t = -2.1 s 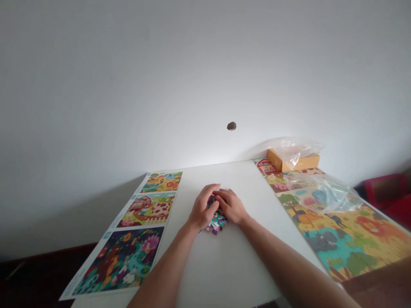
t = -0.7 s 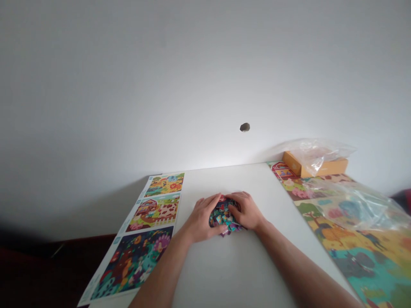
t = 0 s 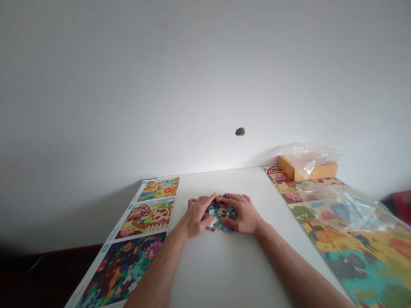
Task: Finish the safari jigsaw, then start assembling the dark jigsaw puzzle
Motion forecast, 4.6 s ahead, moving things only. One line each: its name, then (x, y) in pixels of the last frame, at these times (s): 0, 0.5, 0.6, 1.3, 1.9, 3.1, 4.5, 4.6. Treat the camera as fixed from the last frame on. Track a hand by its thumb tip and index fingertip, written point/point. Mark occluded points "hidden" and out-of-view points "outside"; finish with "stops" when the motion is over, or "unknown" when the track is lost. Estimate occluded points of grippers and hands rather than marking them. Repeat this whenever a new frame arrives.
pile of dark jigsaw pieces: (221, 213) (217, 209) (216, 208) (217, 214) (218, 214) (224, 214) (221, 200) (218, 205)
left hand: (211, 216)/(218, 195) (205, 202)/(214, 193) (205, 199)/(209, 191) (210, 209)/(215, 207) (208, 206)/(212, 194) (221, 224)/(220, 197) (219, 216)/(223, 205) (219, 215)/(215, 195)
right hand: (224, 222)/(219, 200) (222, 205)/(219, 196) (223, 204)/(218, 198) (230, 214)/(215, 202) (218, 219)/(218, 197) (229, 201)/(224, 190) (224, 201)/(225, 190) (224, 200)/(226, 190)

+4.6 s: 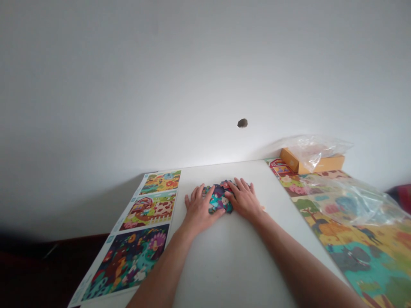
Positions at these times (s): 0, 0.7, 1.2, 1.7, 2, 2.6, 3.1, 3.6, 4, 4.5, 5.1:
pile of dark jigsaw pieces: (220, 198) (220, 192) (220, 193) (220, 191) (220, 191) (220, 190) (223, 190) (220, 187) (222, 185) (226, 182) (225, 181)
left hand: (220, 208)/(216, 188) (206, 196)/(200, 182) (206, 195)/(204, 184) (200, 193)/(200, 183) (198, 192)/(199, 184) (206, 195)/(206, 184) (215, 202)/(217, 193) (198, 193)/(201, 184) (213, 201)/(214, 187) (206, 200)/(217, 185) (206, 196)/(207, 185)
right hand: (226, 194)/(227, 183) (226, 199)/(224, 186) (223, 204)/(220, 190) (227, 198)/(223, 191) (228, 199)/(226, 188) (233, 188)/(233, 192) (231, 191)/(230, 193) (229, 199)/(222, 190) (236, 192)/(229, 184) (230, 198)/(233, 182) (231, 196)/(229, 189)

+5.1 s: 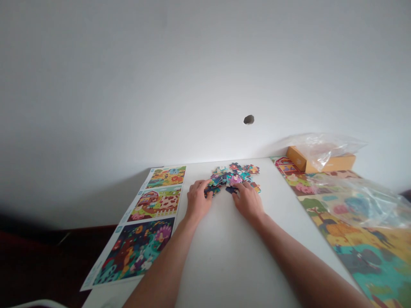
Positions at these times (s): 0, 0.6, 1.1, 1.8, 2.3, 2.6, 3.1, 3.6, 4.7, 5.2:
pile of dark jigsaw pieces: (230, 178) (229, 177) (228, 179) (227, 182) (227, 183) (227, 181) (222, 179) (220, 180) (220, 177) (219, 176)
left hand: (210, 192)/(212, 181) (208, 195)/(218, 181) (201, 190)/(199, 184) (214, 193)/(212, 182) (217, 198)/(220, 184) (227, 206)/(228, 193) (226, 203)/(227, 191) (211, 191)/(211, 185) (207, 194)/(211, 184) (211, 195)/(214, 186)
right hand: (235, 193)/(234, 186) (230, 196)/(228, 181) (239, 191)/(238, 181) (244, 193)/(236, 181) (240, 190)/(235, 181) (243, 186)/(244, 174) (238, 193)/(236, 178) (235, 195)/(231, 183) (237, 192)/(235, 179) (232, 199)/(226, 192)

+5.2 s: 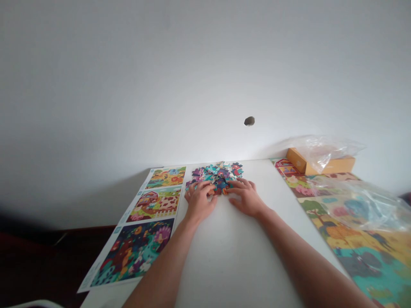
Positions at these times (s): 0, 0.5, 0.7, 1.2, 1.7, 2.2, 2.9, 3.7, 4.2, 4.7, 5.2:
blue and orange jigsaw piece: (223, 189) (222, 199) (223, 203) (227, 217) (228, 234) stops
left hand: (211, 196)/(214, 187) (209, 193)/(209, 184) (214, 196)/(210, 182) (204, 193)/(206, 184) (209, 194)/(210, 182) (205, 196)/(207, 181) (210, 193)/(209, 181) (201, 194)/(206, 184) (205, 192)/(206, 185) (214, 196)/(215, 187) (208, 193)/(210, 185)
right hand: (232, 200)/(226, 193) (232, 206)/(221, 199) (230, 206)/(220, 197) (235, 213)/(221, 206) (232, 196)/(227, 185) (227, 203)/(221, 190) (234, 196)/(227, 188) (238, 196)/(227, 187) (247, 186)/(247, 183) (241, 189)/(235, 184) (236, 200)/(225, 192)

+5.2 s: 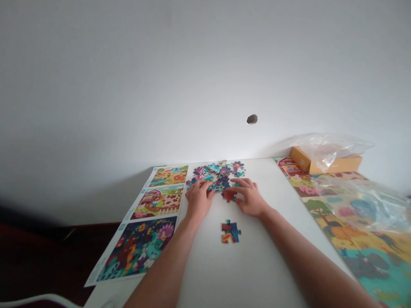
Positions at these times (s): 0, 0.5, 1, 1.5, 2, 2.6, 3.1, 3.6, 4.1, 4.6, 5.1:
reddish-brown jigsaw piece: hidden hidden hidden hidden (225, 190) (225, 192) (227, 194) (227, 201) stops
reddish-brown jigsaw piece: (229, 195) (235, 186) hidden hidden hidden (262, 178) stops
left hand: (211, 191)/(213, 183) (209, 191)/(208, 183) (218, 196)/(220, 180) (205, 197)/(213, 181) (200, 197)/(202, 180) (207, 191)/(210, 185) (221, 193)/(224, 189) (215, 191)/(215, 180) (217, 193)/(220, 182) (216, 193)/(218, 183) (217, 194)/(218, 187)
right hand: (238, 199)/(228, 191) (239, 190)/(238, 187) (226, 208)/(221, 194) (227, 206)/(222, 193) (236, 196)/(228, 187) (226, 209)/(219, 195) (240, 186)/(235, 180) (227, 184)/(222, 179) (231, 176)/(231, 171) (228, 188)/(223, 175) (234, 186)/(224, 181)

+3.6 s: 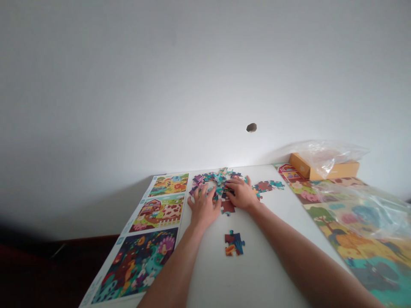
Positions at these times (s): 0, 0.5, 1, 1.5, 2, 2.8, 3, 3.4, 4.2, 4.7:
left hand: (217, 199)/(216, 188) (218, 201)/(221, 190) (218, 201)/(220, 191) (219, 202)/(220, 195) (215, 199)/(214, 189) (218, 200)/(216, 191) (222, 201)/(216, 191) (213, 197)/(205, 189) (218, 199)/(213, 190) (236, 224)/(228, 192)
right hand: (229, 191)/(224, 186) (233, 184)/(232, 178) (229, 196)/(224, 183) (235, 194)/(225, 189) (230, 191)/(231, 190) (228, 189)/(232, 191) (233, 188)/(230, 187) (227, 193)/(228, 193) (243, 187)/(234, 179) (233, 191)/(228, 184)

